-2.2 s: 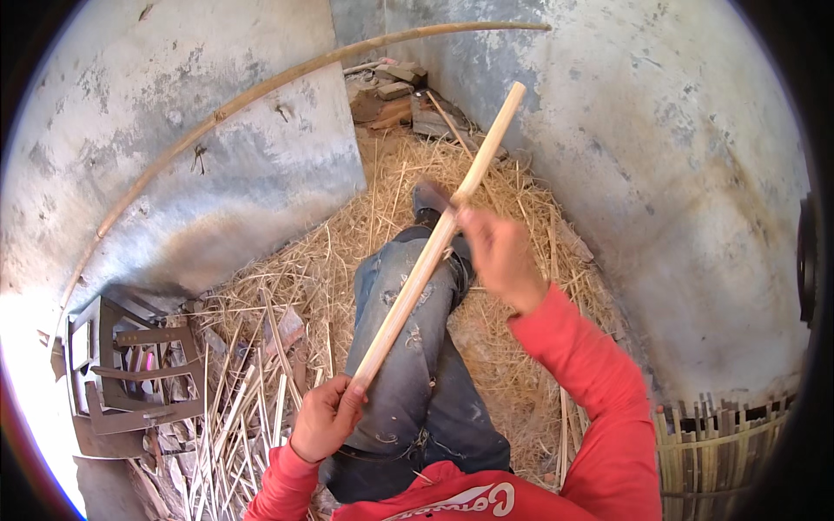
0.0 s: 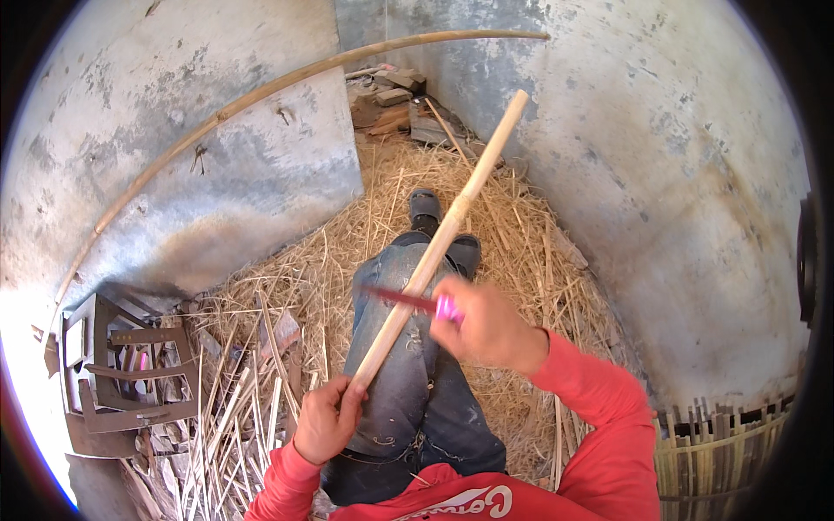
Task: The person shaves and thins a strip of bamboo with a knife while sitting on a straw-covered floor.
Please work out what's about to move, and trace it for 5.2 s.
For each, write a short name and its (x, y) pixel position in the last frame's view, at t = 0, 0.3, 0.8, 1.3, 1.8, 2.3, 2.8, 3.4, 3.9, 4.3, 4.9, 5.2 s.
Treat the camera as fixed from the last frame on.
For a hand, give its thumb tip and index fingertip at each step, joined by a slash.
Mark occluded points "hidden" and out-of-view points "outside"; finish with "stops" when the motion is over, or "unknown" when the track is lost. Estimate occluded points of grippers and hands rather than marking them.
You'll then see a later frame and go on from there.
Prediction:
flat pale bamboo strip: (443, 238) (439, 234) (435, 234) (438, 235) (439, 233) (440, 231) (441, 230) (440, 227) (437, 227) (438, 226) (441, 213) (412, 192)
knife with pink handle: (430, 305) (491, 227) (468, 211) (447, 214) (470, 230) (428, 310) (453, 232) (448, 259) (449, 215) (421, 276) (436, 264) (504, 229)
left hand: (359, 384)/(361, 400) (361, 376)/(364, 395) (361, 376)/(362, 395) (361, 376)/(360, 393) (362, 373)/(361, 391) (361, 372)/(362, 390) (362, 370)/(362, 387) (362, 367)/(364, 383) (361, 366)/(360, 386) (362, 365)/(361, 385) (363, 354)/(362, 372) (347, 335)/(350, 355)
right hand: (433, 319)/(442, 305) (479, 258)/(481, 249) (462, 221)/(467, 216) (449, 229)/(462, 223) (452, 254)/(461, 241) (429, 326)/(438, 314) (445, 242)/(452, 234) (439, 277)/(458, 284) (448, 229)/(462, 250) (431, 268)/(455, 282) (417, 290)/(431, 282) (482, 265)/(490, 251)

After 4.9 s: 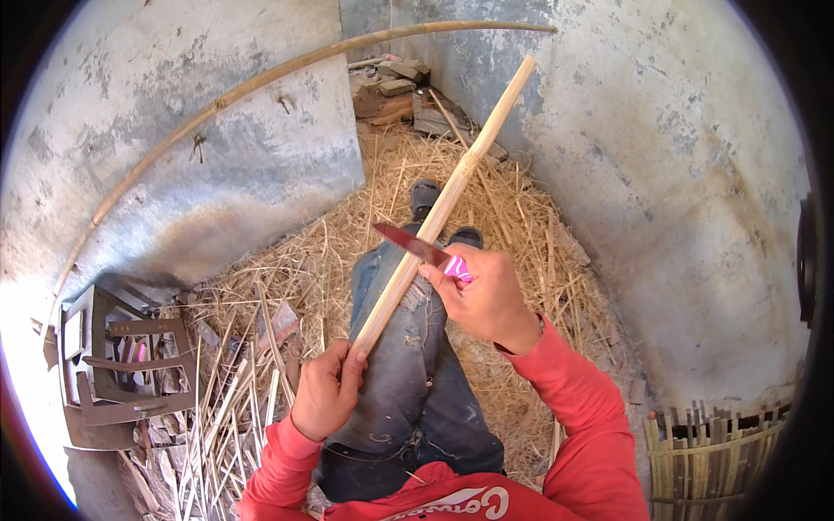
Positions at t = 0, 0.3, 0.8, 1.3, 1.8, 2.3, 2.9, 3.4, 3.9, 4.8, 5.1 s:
flat pale bamboo strip: (443, 206) (414, 183) (447, 193) (496, 219) (467, 254) (474, 242) (465, 238) (471, 228) (452, 231) (444, 232) (451, 231)
knife with pink handle: (437, 258) (508, 224) (456, 263) (554, 196) (537, 205) (448, 279) (486, 222) (534, 205) (525, 172) (508, 184) (514, 191)
left hand: (360, 350)/(359, 368) (344, 330)/(346, 350) (363, 329)/(367, 348) (376, 339)/(369, 348) (307, 371)/(291, 382) (317, 378)/(303, 385) (323, 380)/(308, 387) (331, 383)/(321, 398) (315, 375)/(329, 408) (313, 377)/(339, 391) (312, 379)/(337, 392)
right hand: (416, 285)/(431, 276) (485, 261)/(494, 246) (445, 300)/(459, 298) (513, 209)/(512, 215) (541, 209)/(536, 225) (463, 274)/(475, 294) (489, 229)/(503, 255) (529, 215)/(533, 243) (531, 174)/(530, 157) (516, 196)/(510, 167) (521, 200)/(514, 171)

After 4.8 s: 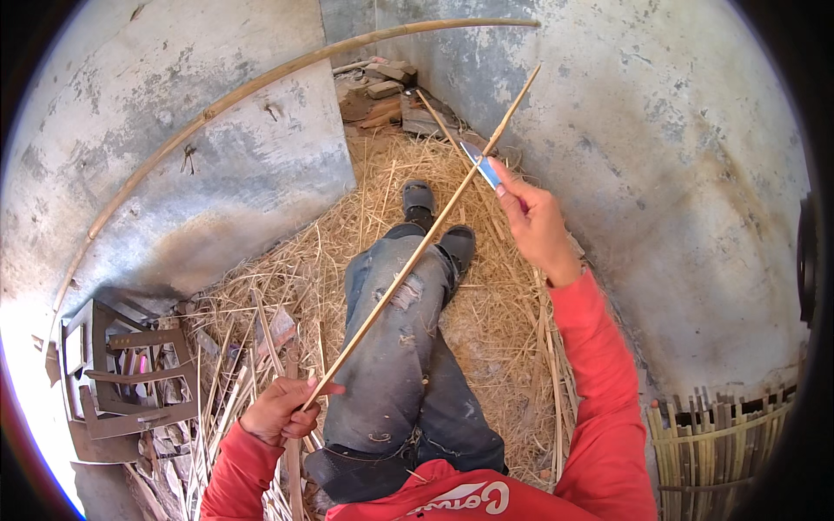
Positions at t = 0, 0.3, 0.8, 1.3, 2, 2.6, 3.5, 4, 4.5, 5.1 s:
flat pale bamboo strip: (434, 231) (441, 230) (438, 230) (431, 227) (440, 232) (448, 229) (452, 234) (450, 231) (430, 242) (441, 236)
knife with pink handle: (495, 180) (501, 187) (498, 159) (411, 246) (445, 205) (434, 246) (508, 165) (401, 301) (468, 173) (506, 143)
left hand: (311, 378)/(337, 392) (309, 380)/(335, 394) (315, 375)/(341, 388) (321, 369)/(348, 383) (327, 376)/(354, 389) (334, 377)/(360, 395) (332, 380)/(352, 395) (335, 378)/(360, 393) stops
right hand: (503, 191)/(497, 163) (509, 195)/(500, 167) (489, 182)/(482, 156) (440, 253)/(428, 232) (470, 224)/(455, 200) (450, 274)/(431, 242) (512, 173)/(503, 147) (433, 301)/(409, 272) (481, 178)/(471, 151) (496, 163)/(488, 139)

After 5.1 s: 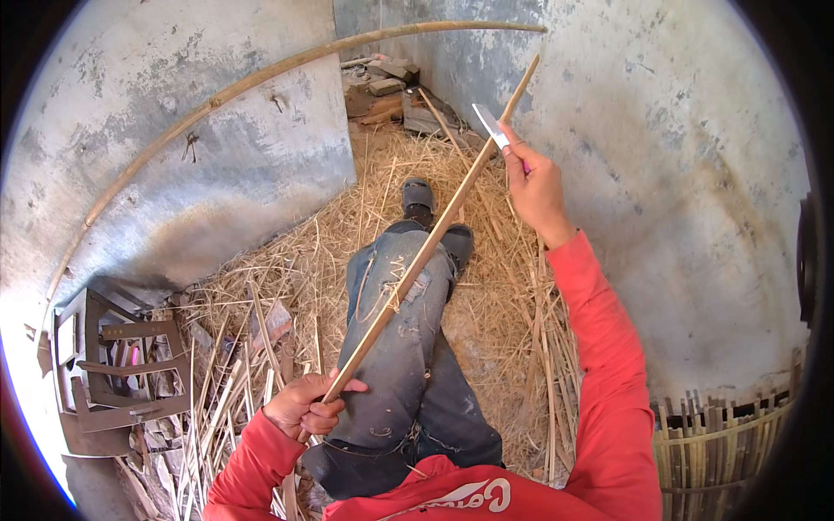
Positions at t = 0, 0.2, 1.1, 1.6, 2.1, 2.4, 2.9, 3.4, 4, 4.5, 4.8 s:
flat pale bamboo strip: (438, 233) (422, 233) (427, 229) (430, 233) (446, 216) (446, 217) (441, 205) (436, 204) (445, 194) (247, 175) (253, 254)
knife with pink handle: (504, 145) (426, 221) (406, 268) (399, 292) (455, 192) (389, 319) (400, 304) (422, 271) (383, 344) (481, 271) (510, 285)
left hand: (328, 370)/(361, 389) (328, 373)/(362, 390) (331, 370)/(364, 385) (338, 369)/(374, 386) (347, 372)/(367, 379) (351, 373)/(370, 378) (358, 370)/(376, 376) (363, 374)/(378, 372) (360, 365)/(379, 377) (420, 301)/(413, 280) (406, 352)/(404, 354)
right hand: (494, 164)/(486, 140) (451, 222)/(435, 199) (434, 285)/(410, 252) (424, 310)/(402, 279) (463, 215)/(449, 187) (411, 325)/(386, 299) (426, 320)/(396, 283) (447, 274)/(428, 235) (413, 338)/(395, 299) (445, 291)/(469, 309) (450, 303)/(496, 309)

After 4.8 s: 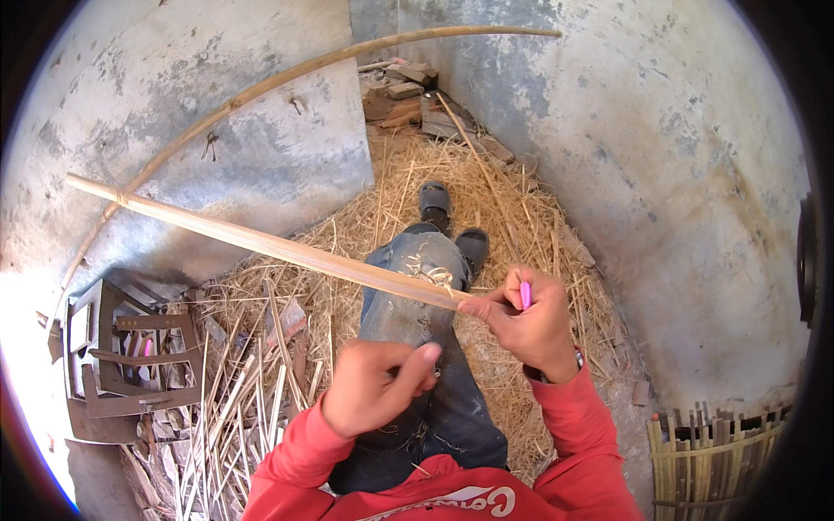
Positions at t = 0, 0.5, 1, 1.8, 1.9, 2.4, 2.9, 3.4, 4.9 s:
flat pale bamboo strip: (274, 246) (330, 353) (393, 308) (394, 300) (398, 302) (396, 302) (387, 301) (384, 306) (394, 288)
knife with pink handle: (524, 287) (532, 255) (457, 285) (480, 194) (512, 171) (518, 173) (472, 203) (525, 133) (508, 227)
left hand: (419, 349)/(417, 350) (325, 359)/(330, 353) (376, 334)/(380, 303) (382, 327)/(379, 301) (384, 329)/(382, 304) (381, 332)/(378, 307) (374, 326)/(367, 299) (372, 340)/(364, 316) (376, 326)/(366, 325)
right hand: (465, 302)/(510, 310) (489, 272)/(523, 266) (448, 298)/(462, 296) (483, 207)/(507, 217) (504, 189)/(527, 200) (513, 182)/(533, 192) (508, 168)/(526, 169) (515, 148)/(537, 168) (484, 219)/(499, 232)

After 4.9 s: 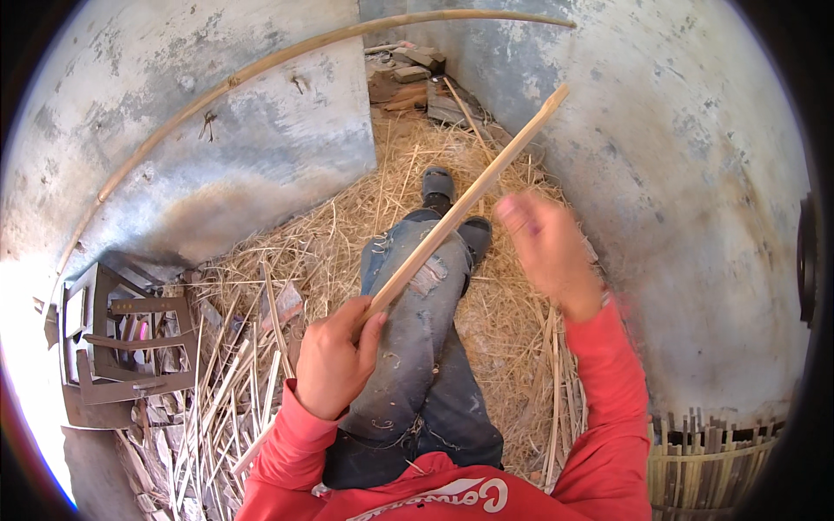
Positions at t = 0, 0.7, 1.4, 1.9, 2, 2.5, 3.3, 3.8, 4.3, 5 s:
flat pale bamboo strip: (401, 277) (410, 284) (439, 263) (438, 249) (440, 251) (436, 247) (439, 238) (451, 233) (447, 242) (445, 236)
knife with pink handle: (526, 221) (575, 147) (570, 144) (438, 263) (413, 313) (480, 214) (470, 217) (574, 138) (544, 167) (481, 224)
left hand: (381, 318)/(370, 316) (370, 344)/(357, 346) (334, 368)/(326, 350) (368, 349)/(364, 356) (373, 345)/(369, 355) (352, 363)/(358, 361) (335, 374)/(342, 377) (314, 385)/(322, 393) (285, 396)/(294, 403) (343, 358)/(347, 395)
right hand: (503, 211)/(516, 225) (574, 161)/(578, 181) (534, 153)/(547, 173) (447, 286)/(469, 289) (419, 327)/(451, 326) (481, 232)/(503, 258) (471, 228)/(498, 257) (564, 137)/(584, 178) (626, 132)/(629, 165) (480, 243)/(500, 255)

